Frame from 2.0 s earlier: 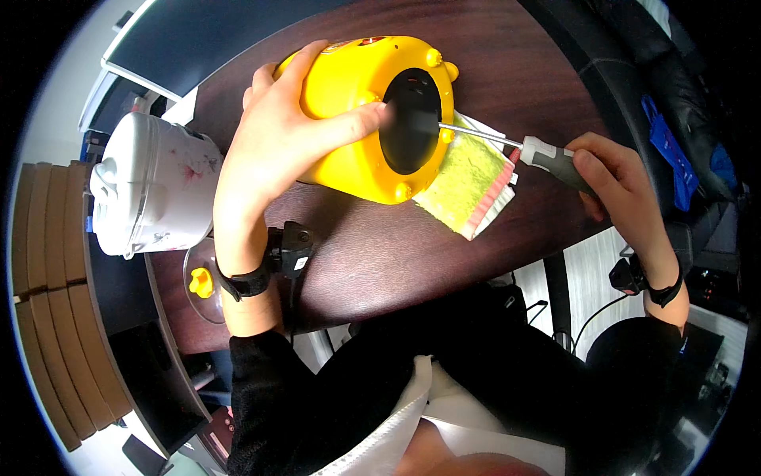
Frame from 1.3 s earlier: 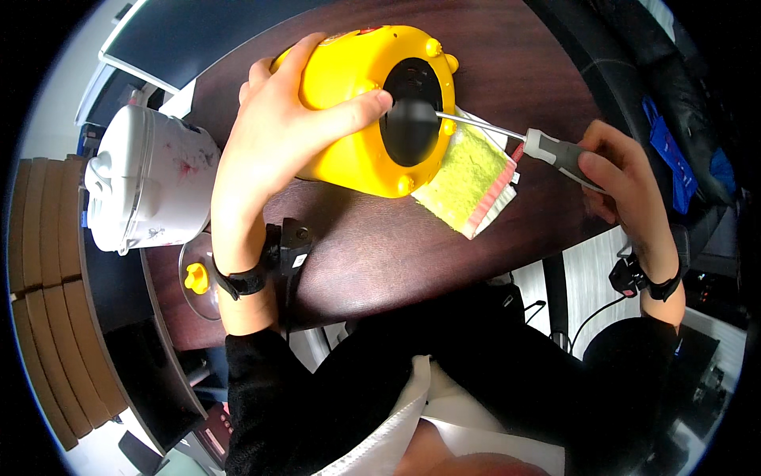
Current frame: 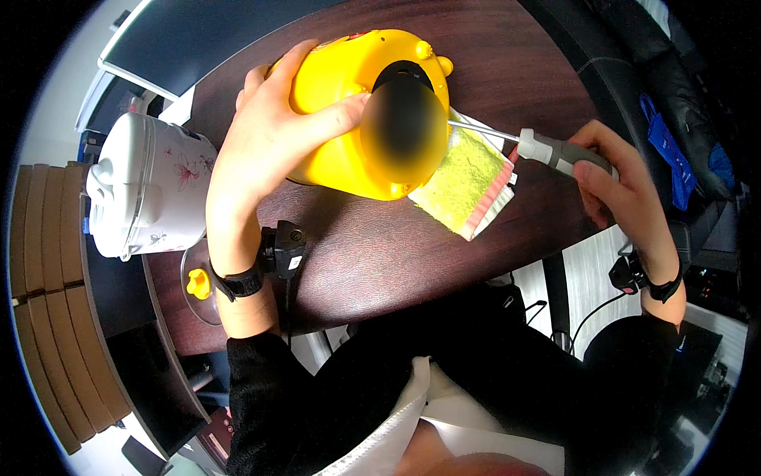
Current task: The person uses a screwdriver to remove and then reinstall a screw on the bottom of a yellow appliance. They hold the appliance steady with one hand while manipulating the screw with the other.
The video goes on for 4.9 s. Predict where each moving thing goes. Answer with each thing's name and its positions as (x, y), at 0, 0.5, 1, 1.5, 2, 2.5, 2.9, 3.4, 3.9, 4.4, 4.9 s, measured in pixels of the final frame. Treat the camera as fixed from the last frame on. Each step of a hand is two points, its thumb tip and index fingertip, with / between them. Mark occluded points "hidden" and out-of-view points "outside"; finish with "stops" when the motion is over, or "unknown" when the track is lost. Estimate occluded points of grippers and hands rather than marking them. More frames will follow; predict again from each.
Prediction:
small metal screw: hidden hidden hidden hidden (413, 123) (409, 120) (406, 118) stops
left hand: (361, 113)/(311, 50) (353, 107)/(309, 51) (357, 108)/(310, 51) (358, 110)/(311, 50) (380, 125)/(322, 51) (367, 115)/(311, 50) (364, 112)/(308, 51) (363, 114)/(312, 51) (364, 113)/(310, 52) stops
right hand: (574, 166)/(571, 164) (570, 172)/(585, 139) (574, 166)/(575, 144) (585, 166)/(587, 129) (600, 151)/(593, 145) (581, 181)/(585, 153) (587, 174)/(589, 144) stops

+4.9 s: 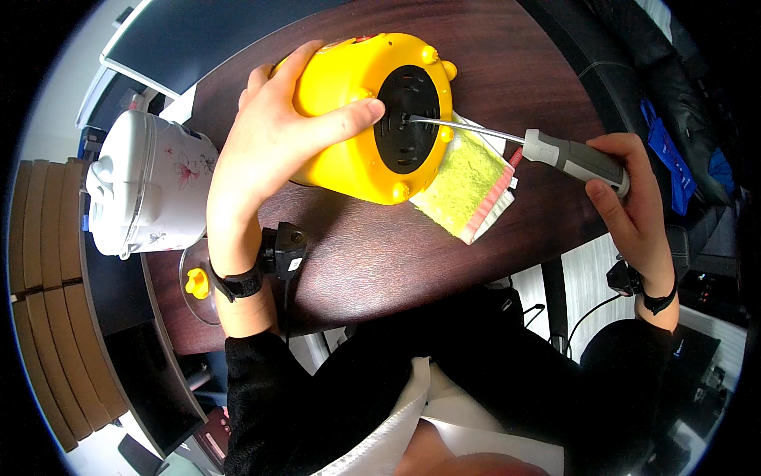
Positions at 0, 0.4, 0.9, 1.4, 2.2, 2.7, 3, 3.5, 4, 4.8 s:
gray and white screwdriver: (540, 148) (538, 149) (545, 153) (543, 152) (542, 163) (539, 150) (541, 148) (535, 146) (534, 137) (538, 145)
left hand: (371, 120)/(313, 53) (372, 121)/(316, 53) (383, 132)/(326, 55) (380, 129)/(324, 54) (373, 129)/(329, 54) (373, 126)/(323, 52) (358, 122)/(318, 54) (363, 113)/(312, 51) (356, 108)/(310, 50) (355, 106)/(309, 52)
right hand: (588, 182)/(594, 146) (588, 188)/(591, 149) (593, 186)/(596, 145) (590, 189)/(595, 147) (588, 194)/(590, 162) (599, 183)/(593, 148) (604, 173)/(601, 145) (591, 181)/(593, 142) (589, 169)/(586, 150) (587, 143)/(569, 142)

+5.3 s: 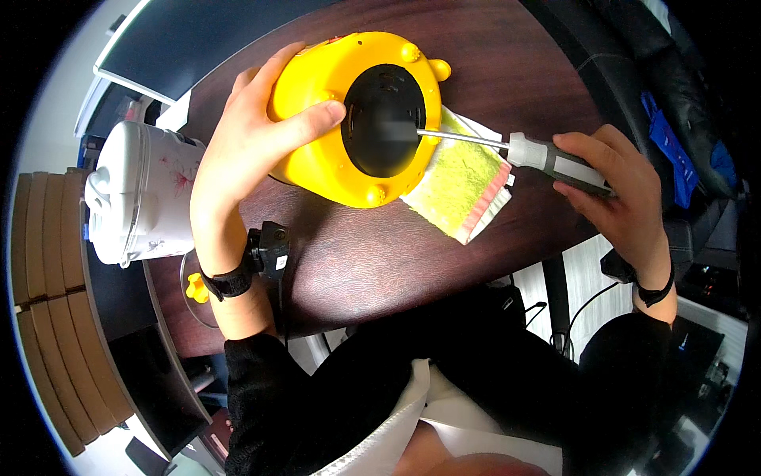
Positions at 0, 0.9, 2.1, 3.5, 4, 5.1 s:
gray and white screwdriver: (526, 151) (526, 134) (527, 129) (528, 135) (537, 158) (531, 154)
small metal screw: (385, 117) (383, 121) hidden (390, 124) (404, 130) hidden
left hand: (334, 113)/(301, 54) (338, 118)/(303, 55) (336, 116)/(302, 55) (348, 124)/(310, 53) (368, 129)/(324, 50) (340, 110)/(304, 51)
right hand: (561, 186)/(560, 139) (580, 160)/(562, 130) (584, 157)/(564, 127) (583, 162)/(556, 139) (571, 187)/(567, 151) (578, 183)/(581, 180)

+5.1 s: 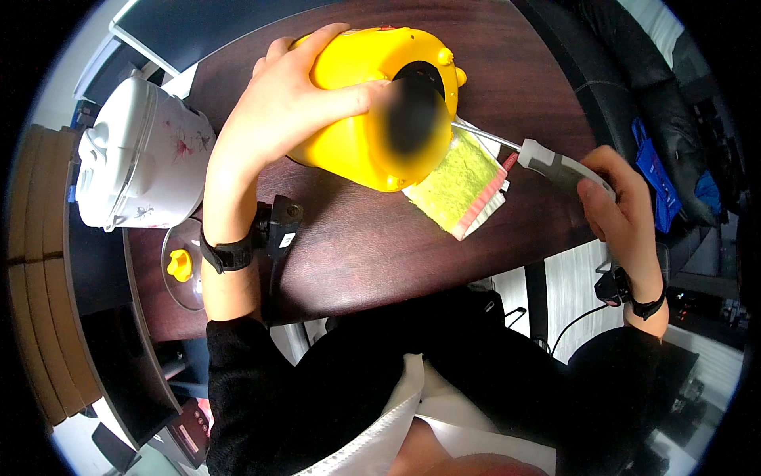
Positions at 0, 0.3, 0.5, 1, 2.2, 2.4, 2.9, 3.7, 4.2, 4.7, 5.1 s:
yellow electric cooker: (366, 107) (370, 109) (365, 105) (366, 107) (378, 103) (361, 97) (354, 86) (337, 80) (314, 68) (322, 60) (318, 61)
gray and white screwdriver: (535, 158) (535, 160) (530, 163) (536, 147) (517, 155) (498, 156) (462, 168) (454, 157) (440, 102) (453, 79) (447, 80)
small metal screw: hidden hidden hidden hidden (429, 126) (399, 109) (382, 108) (328, 58) stops
left hand: (366, 93)/(336, 34) (366, 94)/(336, 35) (370, 95)/(334, 30) (371, 98)/(337, 31) (387, 134)/(363, 36) (354, 106)/(332, 27) (345, 105)/(339, 25) (327, 93)/(313, 21) (292, 51)/(288, 9) (305, 41)/outside (305, 43)/(300, 0)
right hand: (575, 186)/(577, 185) (574, 172)/(569, 165) (564, 198)/(565, 170) (574, 181)/(576, 148) (555, 183)/(556, 166) (526, 193)/(532, 164) (480, 202)/(485, 178) (478, 187)/(474, 161) (477, 132)/(467, 95) (492, 108)/(479, 69) (489, 110)/(471, 68)

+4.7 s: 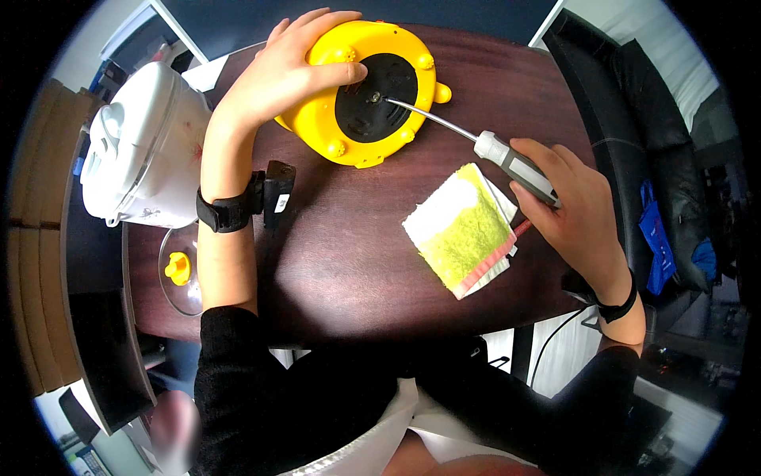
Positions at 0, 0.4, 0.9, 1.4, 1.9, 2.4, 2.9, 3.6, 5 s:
yellow electric cooker: (360, 93) (356, 93) (354, 95) (354, 96) (352, 92) (347, 90) (345, 91) (344, 90) (336, 90)
gray and white screwdriver: (491, 149) (484, 149) (480, 146) (482, 145) (466, 153) (468, 148) (460, 132) (458, 128) (461, 104)
small metal screw: (376, 98) (376, 98) (376, 98) (369, 101) (367, 96) (360, 92) (353, 95) (349, 95) (346, 92)
left hand: (346, 69)/(349, 17) (346, 72)/(349, 20) (365, 70)/(345, 14) (370, 72)/(348, 15) (360, 66)/(342, 13) (354, 58)/(333, 12) (357, 61)/(334, 13) (354, 56)/(332, 12) (347, 52)/(337, 11)
right hand: (521, 185)/(519, 144) (519, 187)/(513, 144) (521, 184)/(507, 141) (526, 182)/(510, 141) (500, 191)/(498, 154) (496, 174)/(505, 181) (506, 160)/(517, 132) (512, 177)/(538, 137) (528, 145)/(532, 104)

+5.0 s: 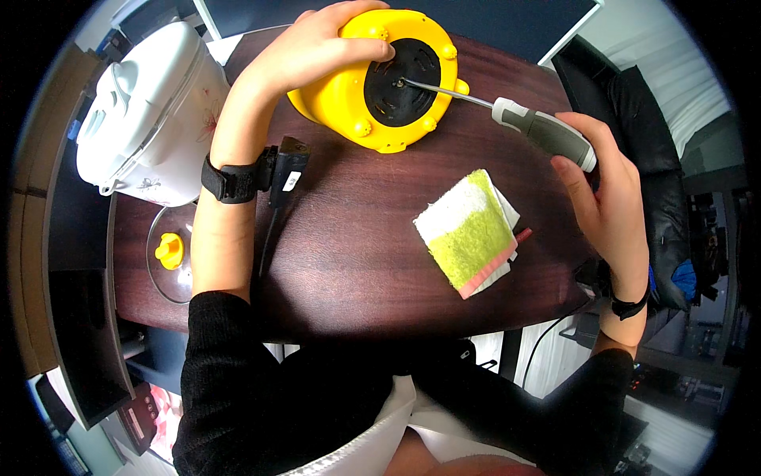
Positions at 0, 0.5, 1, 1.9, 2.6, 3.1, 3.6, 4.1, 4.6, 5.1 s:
yellow electric cooker: (377, 80) (375, 80) (378, 81) (416, 104) (411, 115) (385, 112) (391, 109) (400, 113) (395, 116) (390, 116)
gray and white screwdriver: (510, 114) (503, 121) (508, 128) (544, 167) (521, 199) (521, 199) hidden hidden hidden hidden
left hand: (403, 44)/(386, 3) (398, 44)/(379, 3) (397, 47)/(372, 4) (436, 89)/(415, 29) (351, 50)/(360, 55) (312, 44)/(313, 47) (312, 45)/(318, 44) (331, 59)/(361, 67) (322, 55)/(355, 59) (320, 90)/(342, 82)
right hand: (554, 159)/(562, 124) (547, 169)/(562, 130) (557, 163)/(560, 135) (571, 171)/(563, 173) (409, 117)/(445, 54) (453, 82)/(463, 69) (441, 138)/(435, 133) (441, 141)/(440, 137) (433, 154)/(428, 154) (438, 142)/(429, 140)

